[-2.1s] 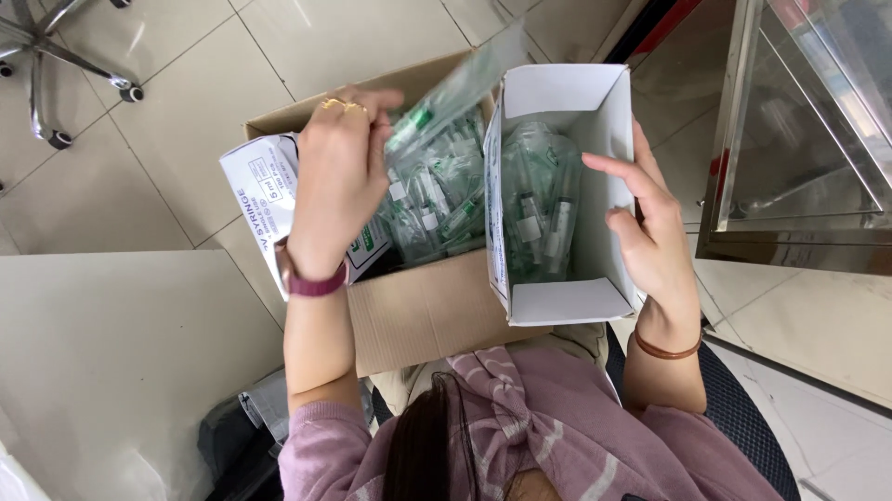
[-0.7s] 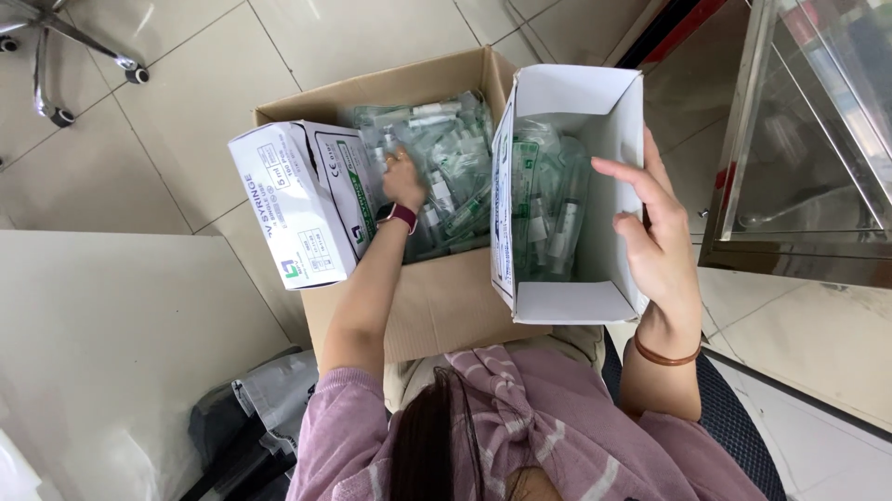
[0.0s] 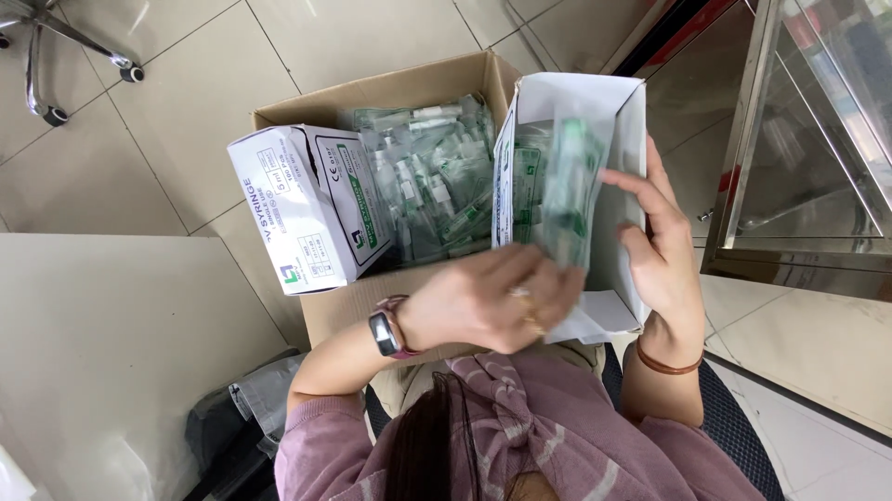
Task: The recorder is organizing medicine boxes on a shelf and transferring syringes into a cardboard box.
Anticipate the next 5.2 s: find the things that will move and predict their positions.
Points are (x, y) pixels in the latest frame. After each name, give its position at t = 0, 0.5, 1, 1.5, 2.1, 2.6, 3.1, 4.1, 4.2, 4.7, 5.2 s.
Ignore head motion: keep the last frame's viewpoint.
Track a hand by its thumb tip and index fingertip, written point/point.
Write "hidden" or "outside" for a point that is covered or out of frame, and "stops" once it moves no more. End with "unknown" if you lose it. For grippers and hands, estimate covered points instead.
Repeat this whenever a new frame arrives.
open white cardboard box: (574, 203) (573, 201) (571, 200) (579, 202) (552, 204) (556, 207) (561, 208) (561, 202) (562, 204) stops
wrapped syringe: (569, 195) (558, 211) (560, 215) hidden hidden hidden hidden hidden hidden hidden hidden
wrapped syringe: hidden hidden hidden (554, 200) (517, 226) (520, 230) hidden hidden hidden hidden hidden
wrapped syringe: hidden hidden hidden hidden hidden hidden (558, 178) (541, 207) (540, 205) (544, 206) hidden
wrapped syringe: hidden hidden hidden hidden hidden hidden hidden hidden hidden (373, 96) (575, 188)
left hand: (547, 271)/(573, 266) (520, 237)/(534, 213) (411, 165)/(397, 151) (543, 240)/(572, 240) (393, 96)/(394, 95) (397, 171)/(399, 167) (556, 335)/(536, 308) (412, 161)/(389, 143) (406, 169)/(402, 170) (393, 109)/(338, 81) (579, 166)/(567, 141)
right hand: (630, 235)/(601, 178) (628, 233)/(598, 174) (631, 228)/(601, 169) (629, 232)/(601, 173) (608, 231)/(574, 178) (619, 234)/(587, 178) (622, 236)/(592, 181) (623, 228)/(591, 167) (624, 230)/(593, 170) (627, 235)/(595, 175) (625, 235)/(592, 180)

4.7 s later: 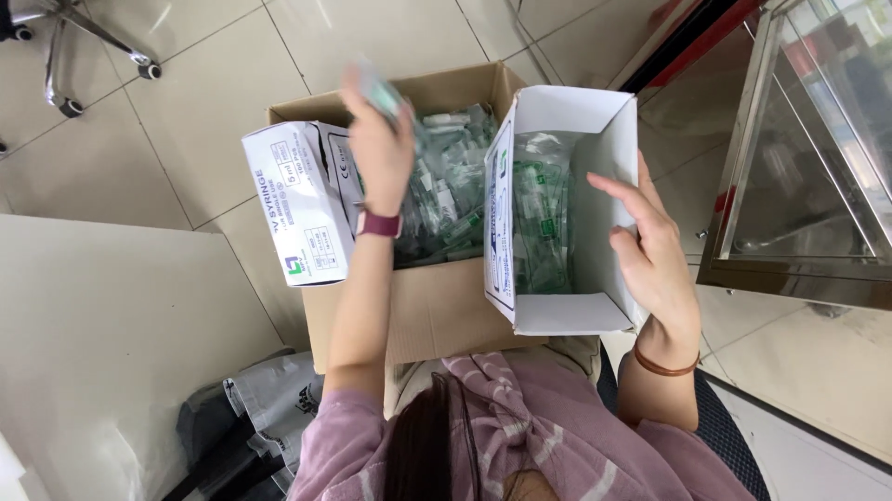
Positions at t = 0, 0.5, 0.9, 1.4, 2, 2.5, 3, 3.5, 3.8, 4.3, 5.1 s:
wrapped syringe: (385, 100) (573, 191) (555, 193) (536, 196) (539, 199) hidden hidden hidden hidden hidden hidden
bunch of wrapped syringes: hidden hidden hidden hidden (408, 110) (477, 73) (554, 204) (546, 231) (547, 232) hidden hidden
left hand: (403, 114)/(352, 84) (577, 171)/(567, 146) (543, 167)/(565, 152) (481, 186)/(449, 143) (394, 96)/(374, 74) (384, 32)/outside (562, 176)/(574, 142) (534, 181)/(538, 179) (547, 200)/(568, 158) (532, 189)/(542, 141) (470, 174)/(441, 147)
right hand: (622, 240)/(593, 181) (619, 240)/(590, 185) (617, 240)/(592, 179) (615, 233)/(587, 174) (619, 238)/(592, 180) (619, 241)/(592, 185) (619, 242)/(590, 185) (616, 241)/(586, 186) (621, 232)/(602, 173) (550, 233)/(540, 236) (609, 213)/(630, 146)

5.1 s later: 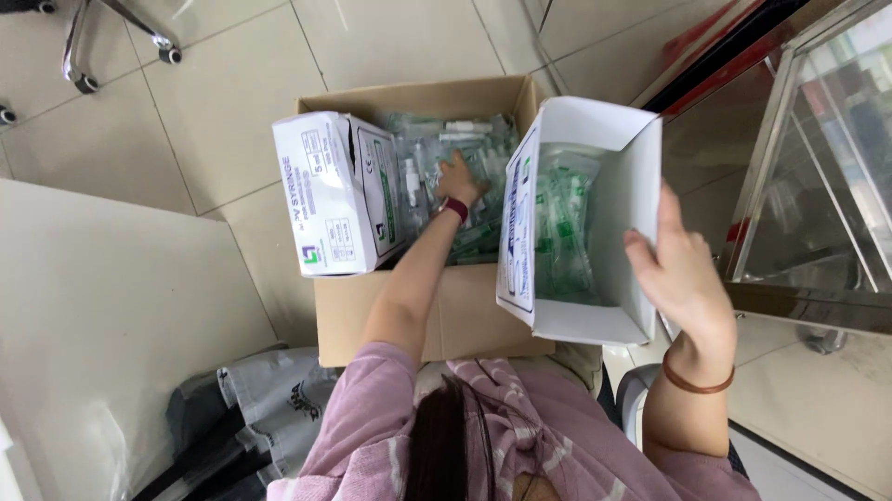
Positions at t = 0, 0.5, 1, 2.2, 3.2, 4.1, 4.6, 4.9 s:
wrapped syringe: hidden (465, 156) (600, 196) hidden hidden hidden hidden hidden
wrapped syringe: hidden hidden hidden (574, 251) (582, 226) hidden hidden hidden
wrapped syringe: hidden hidden hidden hidden (508, 150) (581, 209) (576, 224) (576, 222)
left hand: (485, 184)/(458, 155) (450, 138)/(439, 118) (612, 166)/(608, 111) (605, 168)/(620, 145) (492, 153)/(517, 94) (570, 267)/(584, 260) (481, 105)/(484, 104) (485, 235)/(477, 208)
right hand: (634, 233)/(659, 170) (635, 241)/(661, 182) (633, 242)/(663, 179) (634, 247)/(658, 183) (635, 244)/(660, 189) (632, 242)/(661, 181) stops

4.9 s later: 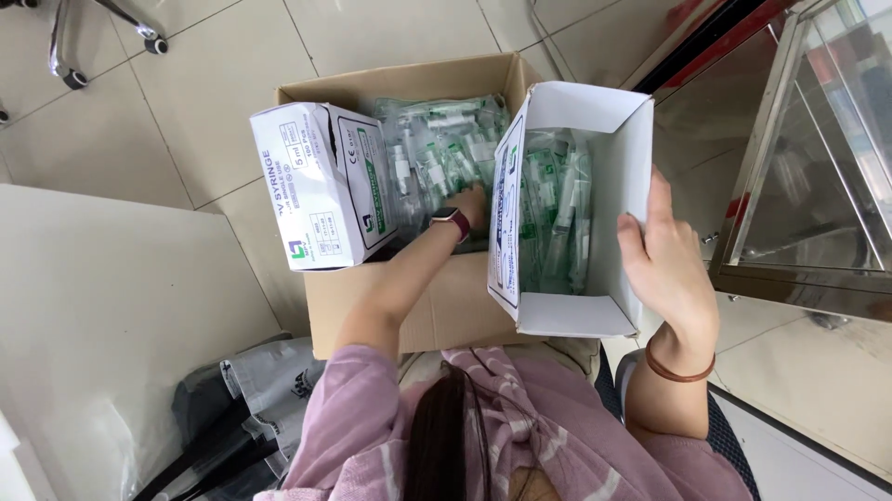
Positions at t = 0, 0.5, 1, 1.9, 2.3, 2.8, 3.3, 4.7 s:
bunch of wrapped syringes: hidden (452, 116) (579, 171) (571, 188) (569, 206) (550, 211) (556, 208) hidden
left hand: (482, 220)/(474, 192) (456, 160)/(450, 136) (553, 126)/(594, 85) (566, 263)/(565, 262) (529, 271)/(533, 270) (432, 122)/(404, 92) (431, 174)/(398, 149) (544, 201)/(550, 188)

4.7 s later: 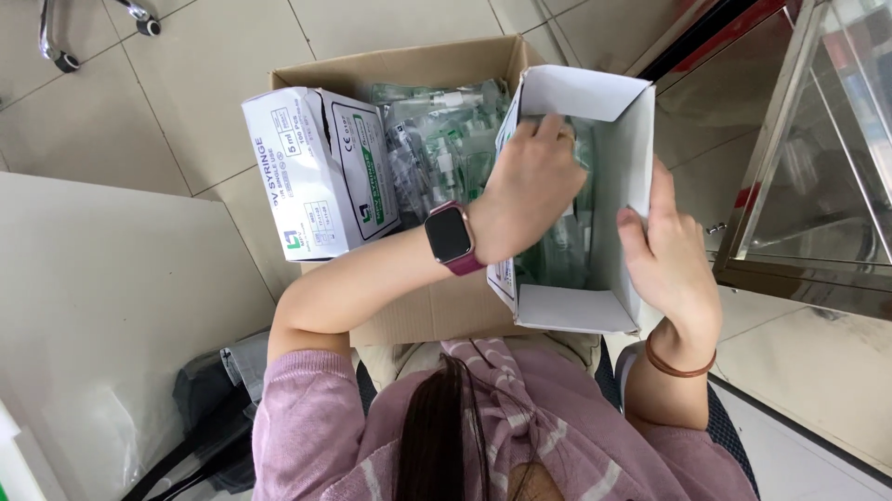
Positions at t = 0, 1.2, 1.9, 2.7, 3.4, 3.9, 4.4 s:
wrapped syringe: (564, 223) (582, 204) stops
wrapped syringe: hidden (431, 67) (534, 214) (534, 214) hidden hidden hidden
wrapped syringe: hidden hidden hidden hidden (551, 212) (548, 193) (547, 192)
left hand: (545, 184)/(551, 172) (419, 49)/(413, 37) (554, 201)/(559, 202) (449, 143)/(430, 124) (540, 151)/(545, 143) (467, 57)/(468, 42) (475, 146)/(446, 138)

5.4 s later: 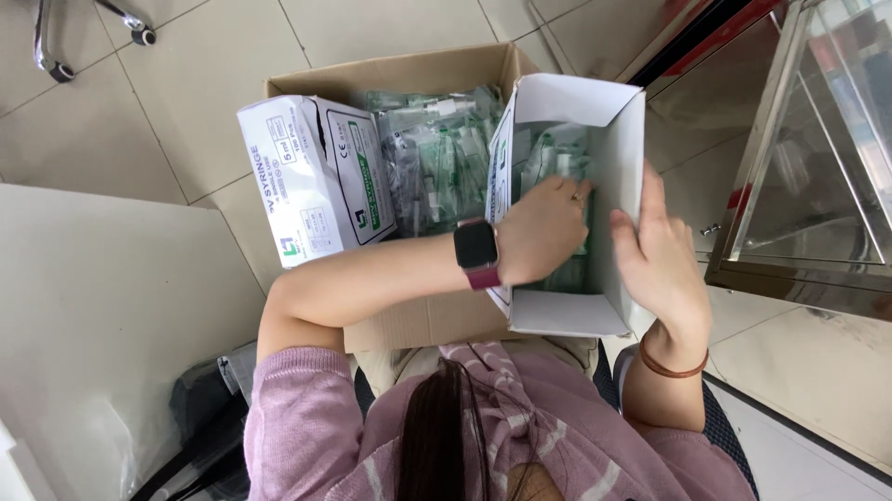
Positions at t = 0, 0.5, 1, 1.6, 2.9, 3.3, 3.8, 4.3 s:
open white cardboard box: (569, 205) (564, 210) (570, 209) (573, 217) (566, 209) (572, 217) (572, 222) (572, 225)
wrapped syringe: (574, 209) (580, 222) (586, 223) hidden hidden hidden hidden hidden
wrapped syringe: hidden hidden hidden hidden hidden (442, 132) (523, 161) (566, 189)
left hand: (556, 230)/(556, 222) (443, 130)/(433, 117) (455, 168)/(432, 141) (568, 238)/(576, 126) (461, 181)/(448, 149) (409, 107)/(423, 112) (540, 163)/(537, 159) (618, 143)/(606, 139)
right hand: (618, 217)/(640, 155) (617, 217)/(640, 156) (625, 220)/(646, 162) (626, 227)/(649, 166) (620, 220)/(640, 161) (624, 226)/(644, 172) stops

